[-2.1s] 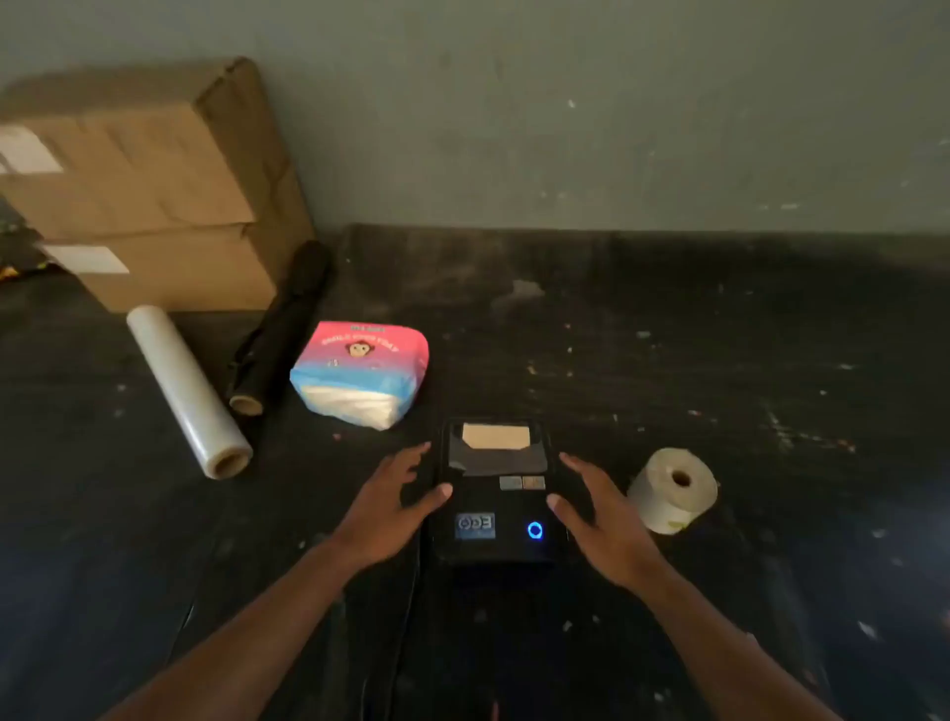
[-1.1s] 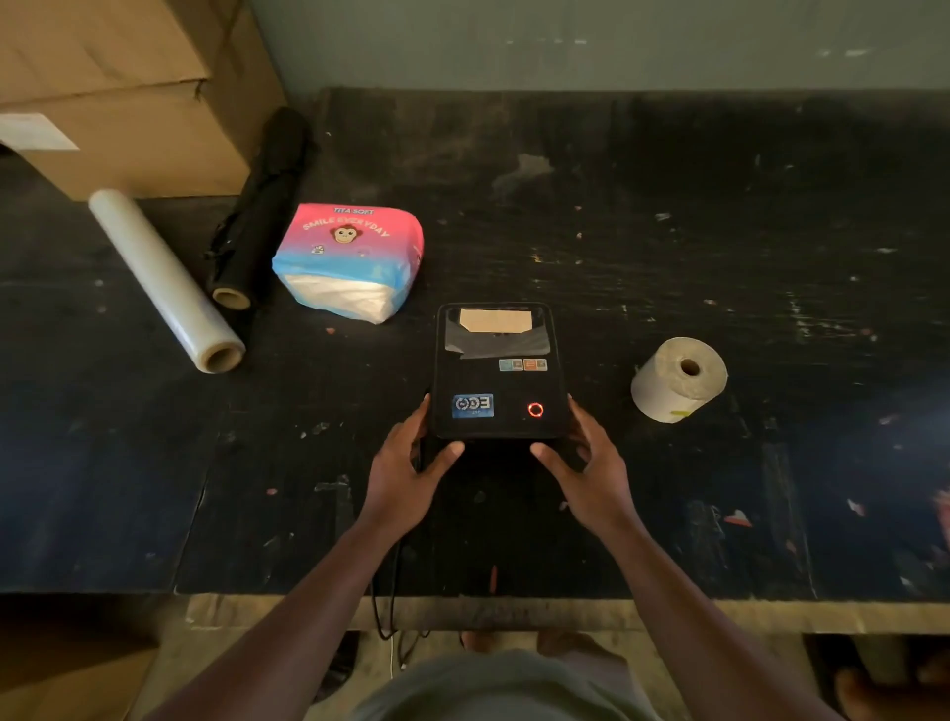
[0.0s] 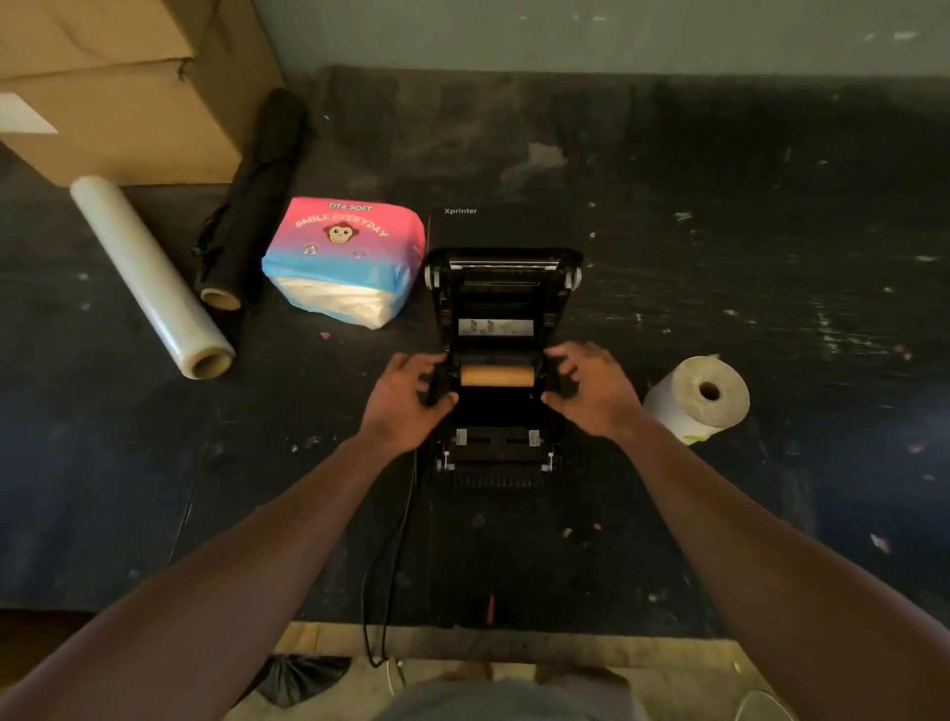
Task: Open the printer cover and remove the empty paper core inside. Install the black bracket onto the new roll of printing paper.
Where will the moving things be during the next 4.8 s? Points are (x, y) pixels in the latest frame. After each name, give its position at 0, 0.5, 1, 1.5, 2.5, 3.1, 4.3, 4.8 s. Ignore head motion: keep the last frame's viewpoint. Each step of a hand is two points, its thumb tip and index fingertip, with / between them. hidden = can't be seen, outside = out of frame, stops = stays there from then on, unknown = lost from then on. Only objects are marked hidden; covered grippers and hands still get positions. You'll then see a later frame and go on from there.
brown cardboard paper core: (497, 376) (509, 351) (578, 488) (656, 501) (761, 525) (731, 487) (721, 472) (712, 478)
white printing paper roll: (699, 398) (699, 398) (699, 398) (699, 398) (699, 398) (701, 389) (657, 398) (625, 400)
black spindle bracket: hidden (462, 352) (524, 472) (605, 468) hidden (648, 478) stops
black bracket end plate: hidden (552, 352) (643, 514) (682, 521) hidden hidden (681, 538) (681, 538)
small yellow sticker: (695, 439) (695, 439) (695, 439) (695, 439) (695, 439) (707, 414) (717, 472) (716, 471)
left hand: (452, 401)/(442, 359) (461, 356)/(462, 342) (531, 480)/(527, 463) (617, 480)/(611, 463) (702, 433)/(683, 391) (723, 388)/(686, 370) (648, 375)/(646, 386) (608, 389)/(575, 381)
right hand: (547, 401)/(547, 358) (552, 353)/(551, 340) (658, 506)/(657, 500) (718, 502)/(704, 492) (791, 540)/(783, 534) (743, 502)/(750, 490) (721, 474)/(725, 470) (704, 478)/(708, 449)

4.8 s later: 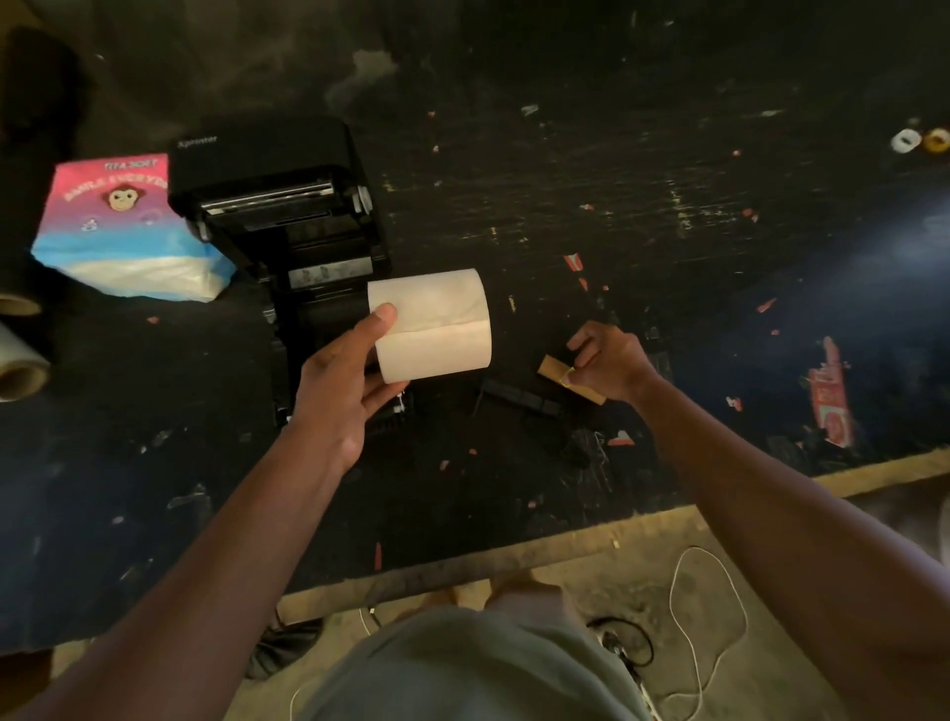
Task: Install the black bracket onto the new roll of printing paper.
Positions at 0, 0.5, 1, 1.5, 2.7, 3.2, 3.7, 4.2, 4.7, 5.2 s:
white printing paper roll: (430, 324) (368, 347) (342, 339) (353, 340) (567, 347) (685, 341) (674, 382) (573, 362) (512, 359) (465, 358)
black spindle bracket: (514, 395) (498, 401) (503, 279) (491, 305) hidden (614, 319) (606, 359) (512, 343) (448, 346) (406, 342)
black bracket end plate: (582, 446) (582, 446) (582, 446) (582, 446) hidden hidden (499, 407) (433, 339) (386, 327) (399, 327)
left hand: (390, 317)/(380, 315) (319, 348)/(321, 349) (273, 343)/(306, 336) (288, 345)/(309, 336) (537, 333)/(507, 324) (564, 467)/(566, 426) (520, 421)/(518, 374) (440, 364)/(421, 299) (378, 347)/(369, 329) (367, 360)/(363, 328)
right hand: (567, 382)/(568, 353) (488, 377)/(467, 374) (545, 272)/(549, 248) (524, 297)/(532, 271) (610, 339)/(600, 346) (734, 348)/(722, 350) (724, 390)/(715, 389) (623, 362)/(618, 351) (561, 360)/(561, 346) (506, 356)/(513, 348)

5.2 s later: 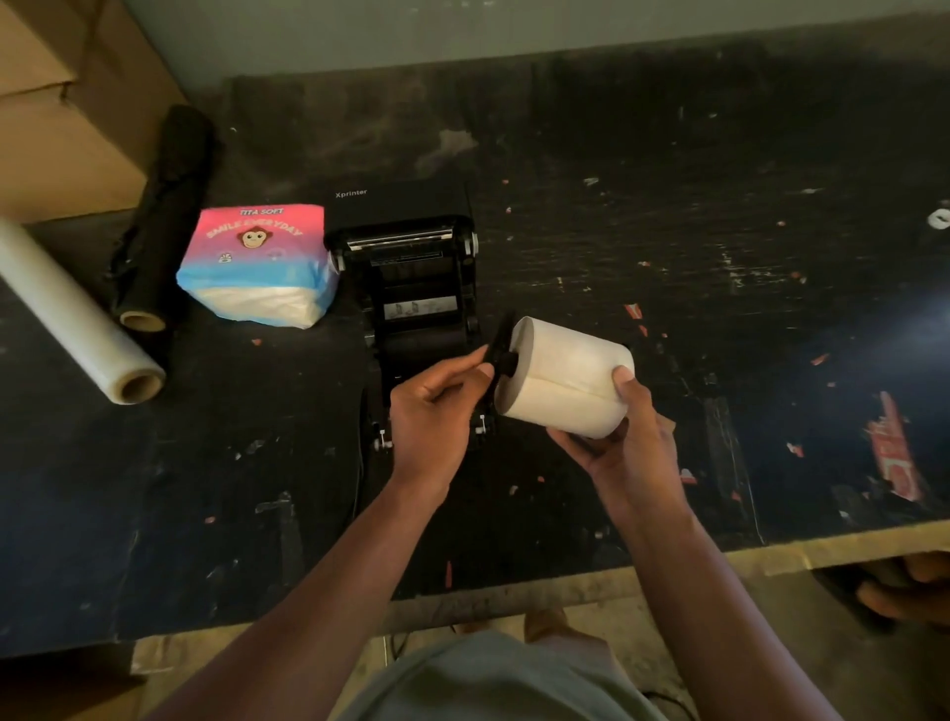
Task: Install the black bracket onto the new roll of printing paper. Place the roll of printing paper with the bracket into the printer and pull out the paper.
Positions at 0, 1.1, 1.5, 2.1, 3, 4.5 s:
white printing paper roll: (564, 378) (454, 366) (384, 356) (415, 372) (422, 342) (424, 350)
black spindle bracket: (506, 363) (505, 349) (420, 331) hidden hidden hidden
left hand: (481, 374)/(480, 346) (405, 385)/(418, 368) (343, 402)/(357, 379) (386, 406)/(367, 379) (393, 362)/(375, 338) (398, 370)/(377, 348)
right hand: (607, 374)/(602, 373) (479, 367)/(512, 341) (389, 370)/(423, 315) (451, 390)/(468, 349) (451, 358)/(466, 331) (453, 358)/(469, 335)

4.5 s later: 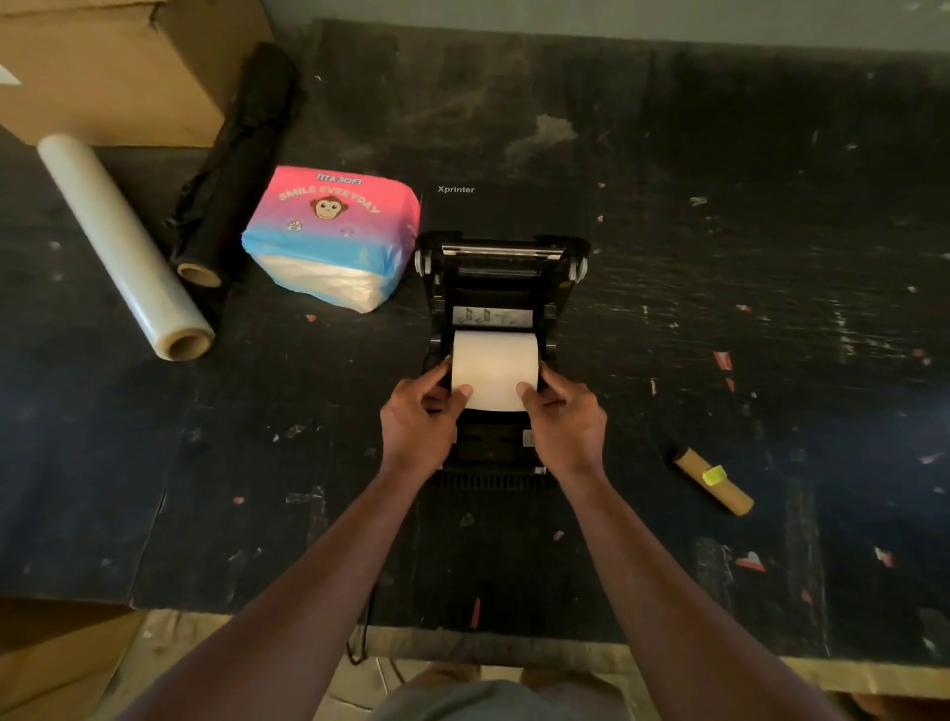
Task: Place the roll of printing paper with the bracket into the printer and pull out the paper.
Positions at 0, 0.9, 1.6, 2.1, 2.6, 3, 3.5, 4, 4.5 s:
left hand: (463, 388)/(442, 357) (457, 415)/(452, 409) (454, 414)/(449, 412) (454, 421)/(442, 412) (459, 469)/(464, 438) (464, 470)/(469, 445) (471, 471)/(473, 443) (467, 471)/(471, 449) (448, 506)/(464, 494)
right hand: (525, 386)/(545, 361) (523, 413)/(526, 409) (524, 420)/(530, 419) (488, 471)/(487, 431) (494, 475)/(487, 453) (500, 477)/(496, 462) (500, 474)/(488, 433) (499, 489)/(490, 455) (507, 523)/(507, 499)

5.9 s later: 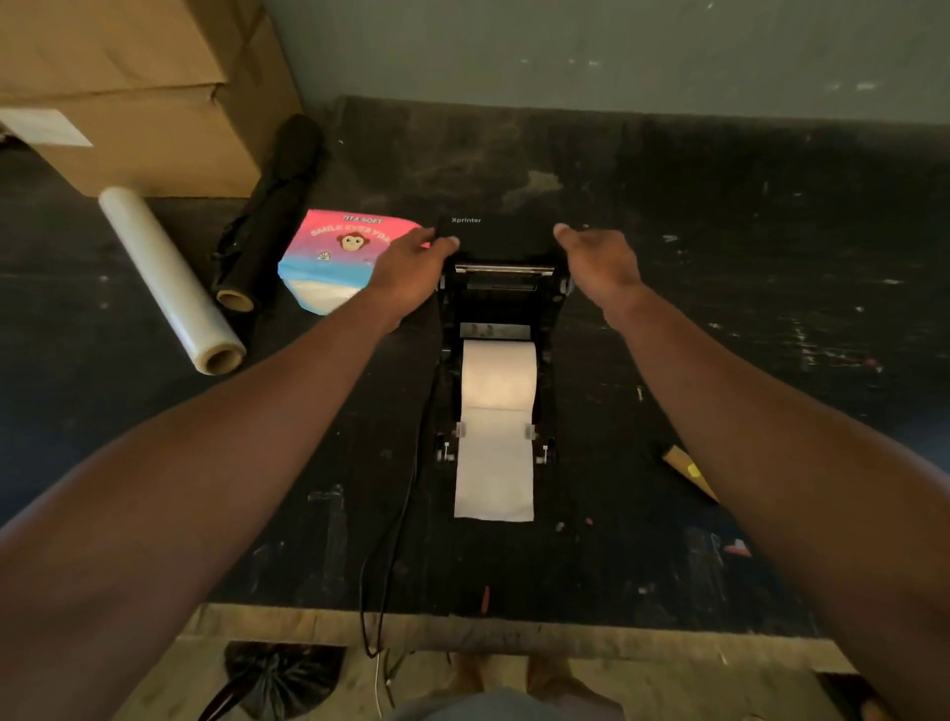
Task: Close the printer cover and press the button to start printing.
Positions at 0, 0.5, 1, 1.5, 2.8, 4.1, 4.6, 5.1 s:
black printer cover: (505, 253) (501, 373) (498, 394) stops
left hand: (451, 237)/(439, 234) (438, 403)/(427, 368) (437, 455)/(425, 410) stops
right hand: (559, 222)/(562, 264) (568, 413)/(579, 378) (559, 464)/(572, 424) stops

